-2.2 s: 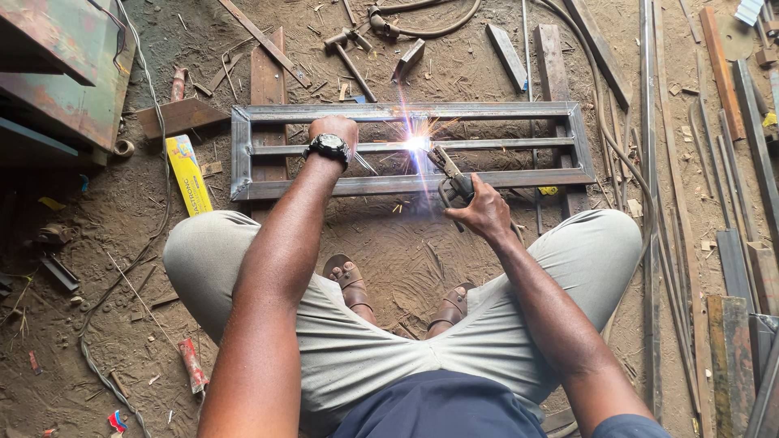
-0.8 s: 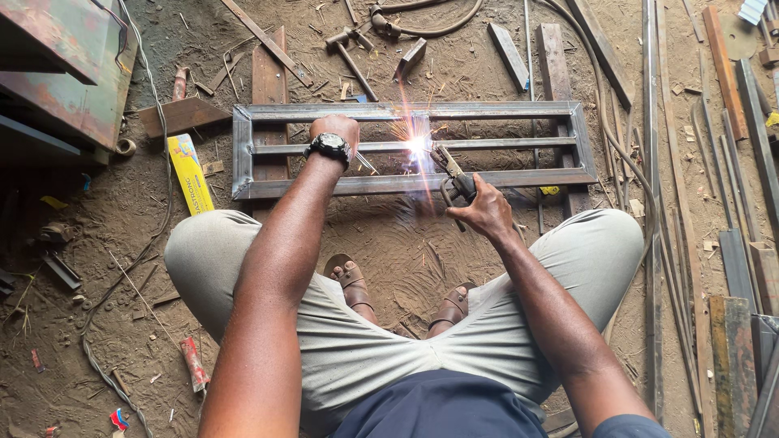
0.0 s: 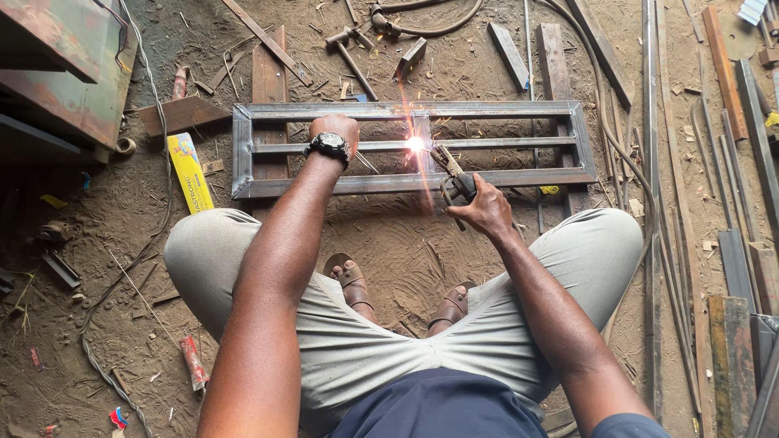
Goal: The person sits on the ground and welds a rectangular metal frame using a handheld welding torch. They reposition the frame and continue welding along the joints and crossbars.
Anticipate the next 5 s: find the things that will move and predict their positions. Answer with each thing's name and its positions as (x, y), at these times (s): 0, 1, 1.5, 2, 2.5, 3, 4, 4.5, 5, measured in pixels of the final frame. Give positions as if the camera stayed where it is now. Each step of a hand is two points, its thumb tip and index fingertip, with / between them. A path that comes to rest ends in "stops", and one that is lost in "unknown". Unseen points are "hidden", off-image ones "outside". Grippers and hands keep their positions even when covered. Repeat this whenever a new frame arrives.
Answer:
welding electrode holder: (456, 178) (479, 211) (469, 205) stops
left hand: (349, 136)/(344, 135) (384, 118)/(378, 117) stops
right hand: (450, 211)/(477, 173) (472, 244)/(503, 205) (464, 238)/(491, 201) (463, 238)/(491, 200) (460, 239)/(490, 200) (463, 237)/(492, 199) stops

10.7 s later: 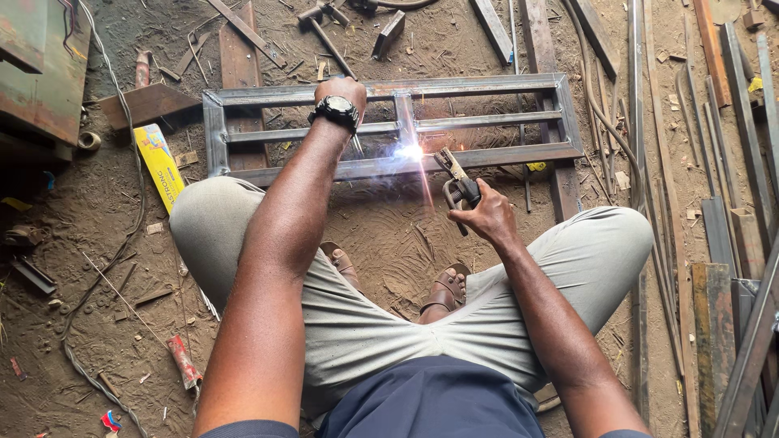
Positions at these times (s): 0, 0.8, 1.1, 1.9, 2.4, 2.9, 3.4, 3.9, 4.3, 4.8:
welding electrode holder: (460, 183) (480, 165) (516, 166) outside (687, 194) (659, 158) (627, 106) (609, 85) (603, 84) (600, 85)
small bunch of thin welding rods: (357, 145) (354, 147) (376, 142) (444, 123) (444, 137) (472, 151) (477, 139) hidden hidden hidden
left hand: (355, 96)/(354, 100) (350, 105)/(346, 103) (361, 93)/(354, 96) (446, 80)/(442, 84) (455, 105)/(443, 100) (472, 125)/(465, 127) (472, 111)/(467, 117) (498, 89)/(488, 94) (509, 82)/(501, 86) (510, 90)/(503, 89)
right hand: (452, 214)/(482, 179) (460, 197)/(491, 167) (489, 200)/(526, 172) (756, 207)/outside (680, 238)/(699, 210) (637, 180)/(673, 179) (602, 119)/(641, 112) (585, 98)/(629, 85) (581, 97)/(617, 89) (572, 94)/(616, 89)

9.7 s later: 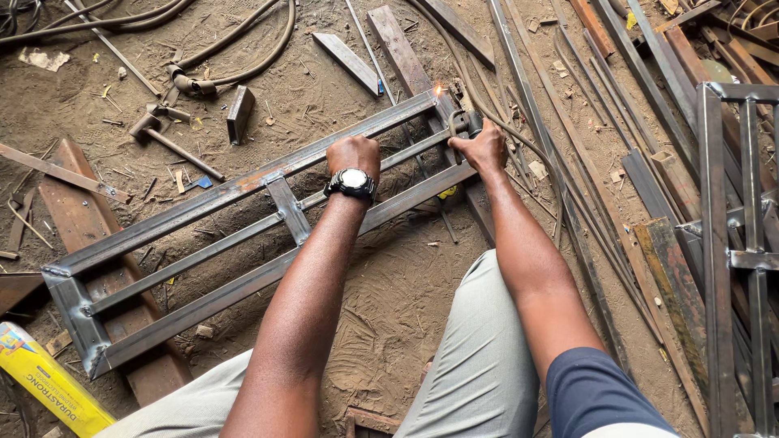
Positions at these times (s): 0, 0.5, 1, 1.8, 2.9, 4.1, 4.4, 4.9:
right hand: (444, 137)/(486, 111) (445, 140)/(486, 114) (443, 140)/(485, 115) (447, 141)/(477, 124) (444, 142)/(483, 116) (443, 142)/(484, 114) (446, 143)/(474, 126) (443, 143)/(479, 120)

